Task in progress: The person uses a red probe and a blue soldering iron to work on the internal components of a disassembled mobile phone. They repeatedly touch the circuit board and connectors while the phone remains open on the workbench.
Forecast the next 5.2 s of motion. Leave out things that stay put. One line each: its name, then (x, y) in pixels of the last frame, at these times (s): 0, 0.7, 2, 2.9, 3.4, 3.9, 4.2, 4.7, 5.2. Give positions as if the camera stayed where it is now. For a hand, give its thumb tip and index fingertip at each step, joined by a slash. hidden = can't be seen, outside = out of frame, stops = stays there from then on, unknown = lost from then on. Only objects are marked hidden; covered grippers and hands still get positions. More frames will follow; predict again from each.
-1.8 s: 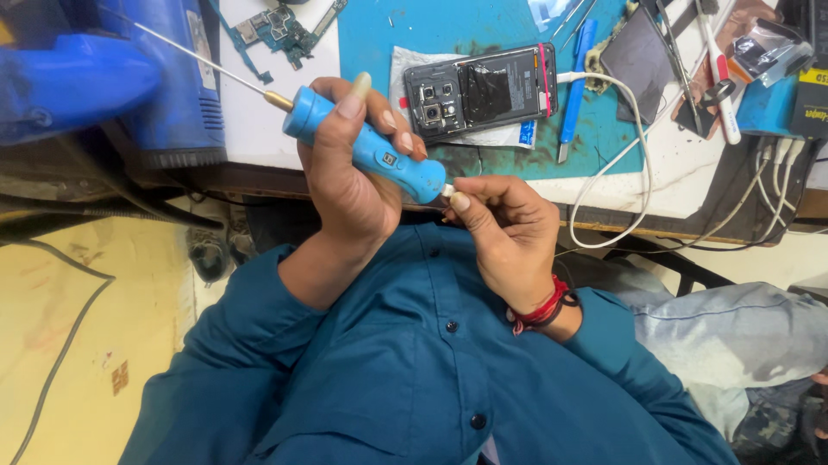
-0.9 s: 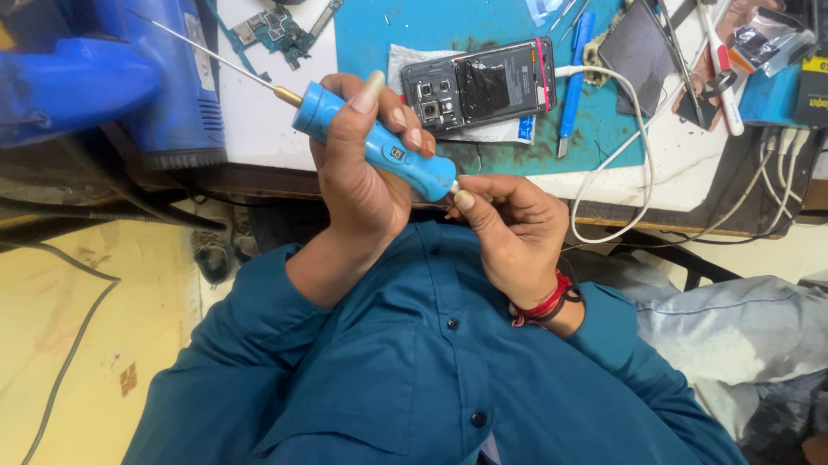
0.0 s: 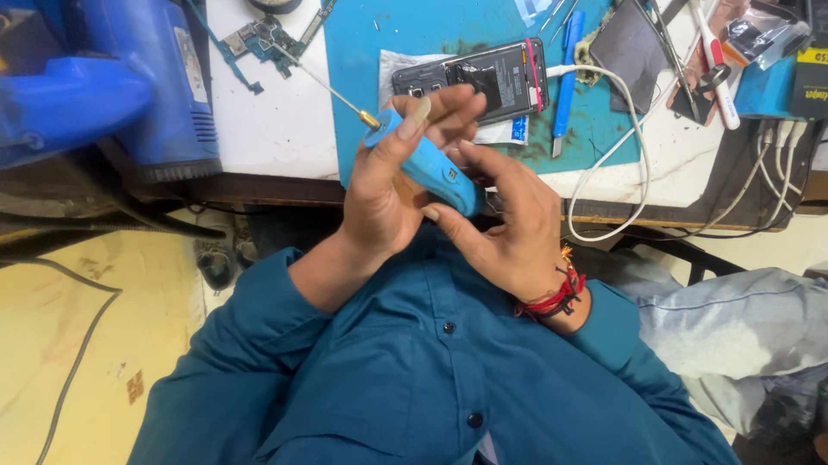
blue soldering iron with thin metal tip: (427, 165) (524, 166) (514, 218) (550, 176) (551, 175) (557, 174) (554, 176) (551, 176) (551, 169)
opened black smartphone: (470, 85) (472, 91) (445, 92) (440, 87) (432, 104) stops
left hand: (413, 120)/(431, 119) (442, 148)/(417, 53) (388, 164)/(386, 159) (488, 133)/(495, 85) (478, 136)/(490, 74) stops
right hand: (431, 210)/(465, 142) (504, 184)/(546, 156) (503, 241)/(521, 200) (524, 178)/(565, 155) (528, 175)/(565, 152) (532, 176)/(569, 154) (531, 178)/(566, 156) (528, 177)/(564, 153) (528, 171)/(564, 147)

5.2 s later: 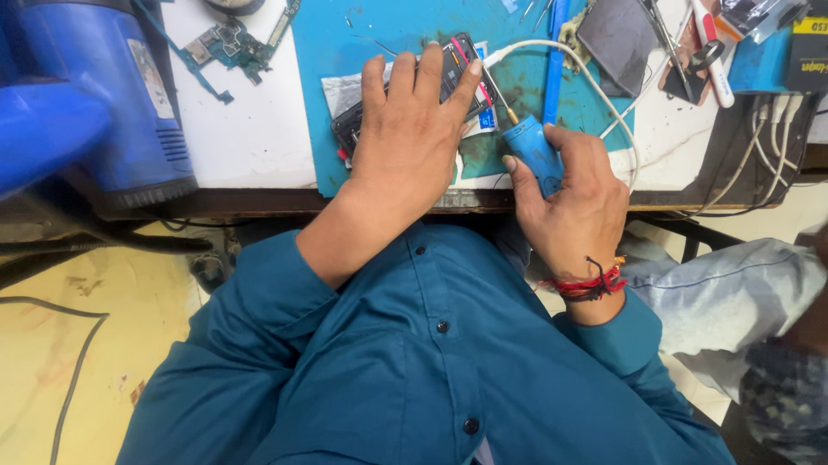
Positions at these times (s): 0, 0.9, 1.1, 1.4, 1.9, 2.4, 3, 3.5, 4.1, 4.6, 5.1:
blue soldering iron with thin metal tip: (536, 156) (534, 144) (532, 143) (541, 162) (541, 183) (535, 180) (541, 176) (543, 183) (544, 180) (544, 164) (565, 198)
left hand: (455, 121)/(473, 61) (457, 126)/(468, 63) (460, 125)/(469, 63) (458, 125)/(468, 62) (458, 124)/(469, 60) (448, 126)/(474, 71) (452, 126)/(474, 67) (447, 131)/(478, 73) (446, 133)/(482, 72) (450, 133)/(487, 78) (470, 164)/(479, 96)
right hand: (512, 160)/(548, 133) (509, 152)/(541, 120) (509, 150)/(542, 119) (517, 166)/(550, 139) (517, 181)/(552, 158) (516, 180)/(548, 155) (517, 176)/(549, 155) (519, 182)/(551, 164) (524, 179)/(552, 159) (521, 162)/(553, 142) (543, 211)/(563, 179)

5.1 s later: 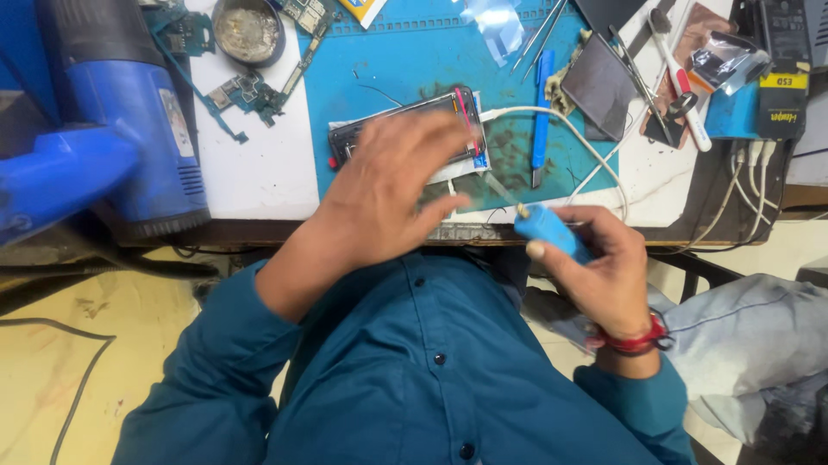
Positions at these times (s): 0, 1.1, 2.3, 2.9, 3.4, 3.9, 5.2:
blue soldering iron with thin metal tip: (554, 234) (621, 213) (516, 217) (516, 218) (519, 217) (525, 214) (519, 209)
left hand: (461, 202)/(468, 142) (378, 256)/(387, 235) (460, 167)/(459, 107) (461, 168)/(463, 120) stops
right hand: (533, 246)/(552, 216) (597, 227)/(618, 195) (494, 221)/(525, 194) (494, 220)/(523, 197) (497, 219)/(528, 194) (501, 216)/(536, 194) (495, 209)/(528, 189)

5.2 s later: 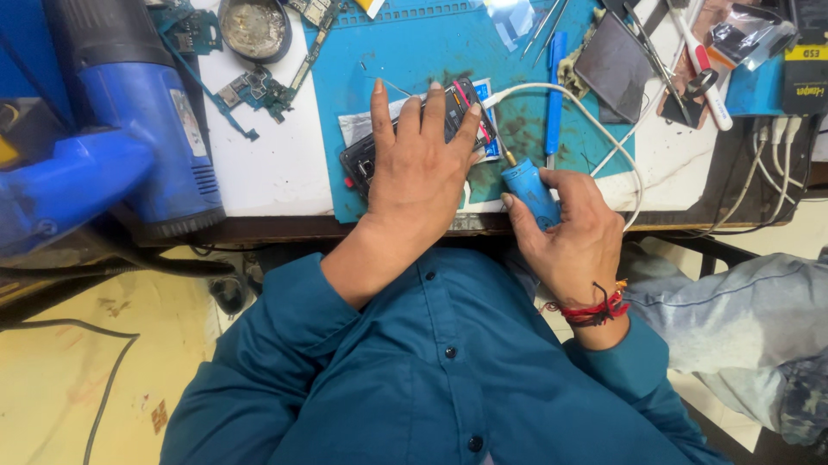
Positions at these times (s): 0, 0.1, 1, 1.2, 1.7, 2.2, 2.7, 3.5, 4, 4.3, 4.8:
blue soldering iron with thin metal tip: (533, 196) (532, 195) (536, 219) (541, 226) (538, 223) (531, 211) (550, 228) (563, 223) (559, 224) (554, 222) (545, 215)
right hand: (509, 197)/(542, 175) (508, 197)/(541, 176) (514, 218)/(544, 200) (518, 224)/(550, 207) (515, 222)/(545, 206) (509, 210)/(538, 192) (528, 229)/(560, 211) (539, 227)/(570, 202) (533, 224)/(565, 204) (533, 223)/(563, 203) (526, 214)/(554, 195)

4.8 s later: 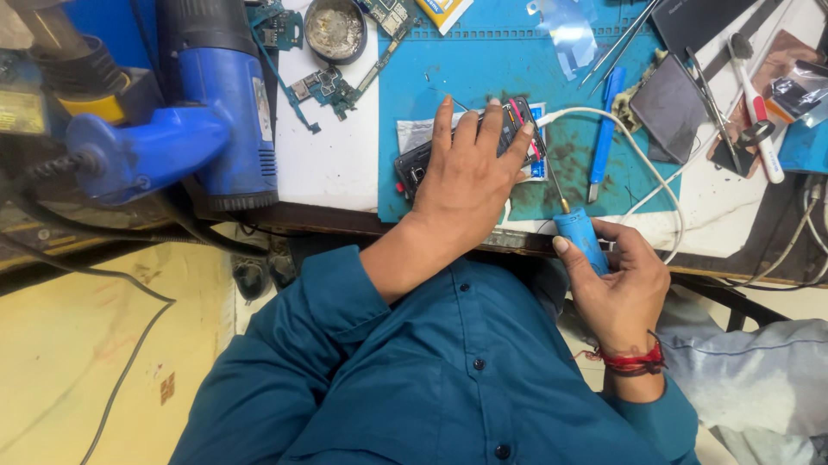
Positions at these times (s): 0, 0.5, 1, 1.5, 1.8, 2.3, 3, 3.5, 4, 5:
blue soldering iron with thin metal tip: (582, 244) (577, 234) (575, 231) (598, 226) (595, 302) (595, 329) (589, 245) (588, 247) (590, 251) (589, 262)
left hand: (520, 173)/(527, 123) (520, 175)/(528, 124) (519, 175)/(527, 124) (524, 179)/(531, 116) (512, 286)/(517, 267) (465, 291)/(469, 286) (529, 230)/(529, 175) (528, 220)/(540, 146) (529, 219)/(540, 148) (524, 225)/(539, 159)
right hand: (563, 240)/(594, 225) (556, 229)/(587, 216) (555, 228)/(583, 212) (574, 227)/(609, 209) (572, 324)/(590, 281) (583, 359)/(585, 310) (562, 247)/(601, 226) (563, 244)/(598, 230) (564, 248)/(600, 234) (564, 260)/(599, 248)

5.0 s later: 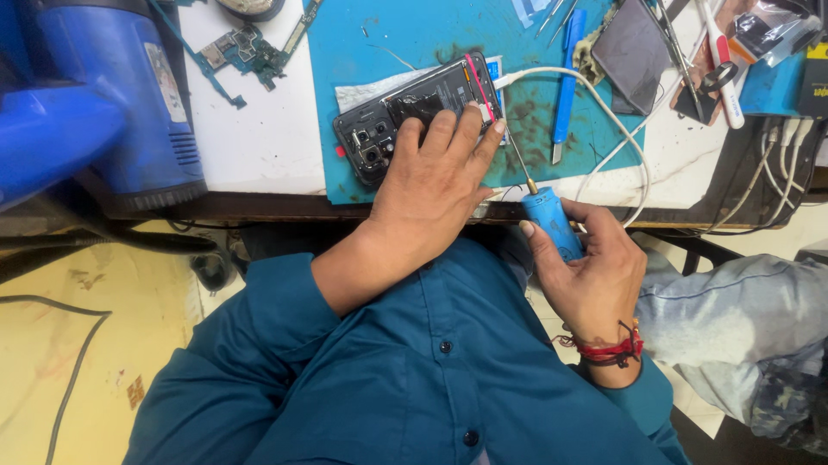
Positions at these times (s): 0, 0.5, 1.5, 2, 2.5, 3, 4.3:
blue soldering iron with thin metal tip: (554, 225) (550, 224) (546, 225) (545, 220) (543, 216) (545, 203) (483, 194)
slim blue utility knife: (567, 85) (567, 85) (567, 85) (567, 85) (567, 85) (567, 85) (630, 129)
left hand: (486, 191)/(496, 118) (485, 190)/(496, 115) (485, 192)/(493, 115) (483, 194)/(482, 113) (481, 194)/(483, 111) (516, 213)/(505, 130) (511, 198)/(503, 143)
right hand: (528, 224)/(563, 209) (531, 223)/(558, 206) (528, 226)/(551, 207) (528, 221)/(552, 203) (526, 215)/(551, 198) (542, 214)/(562, 177) (652, 122)/(674, 112)

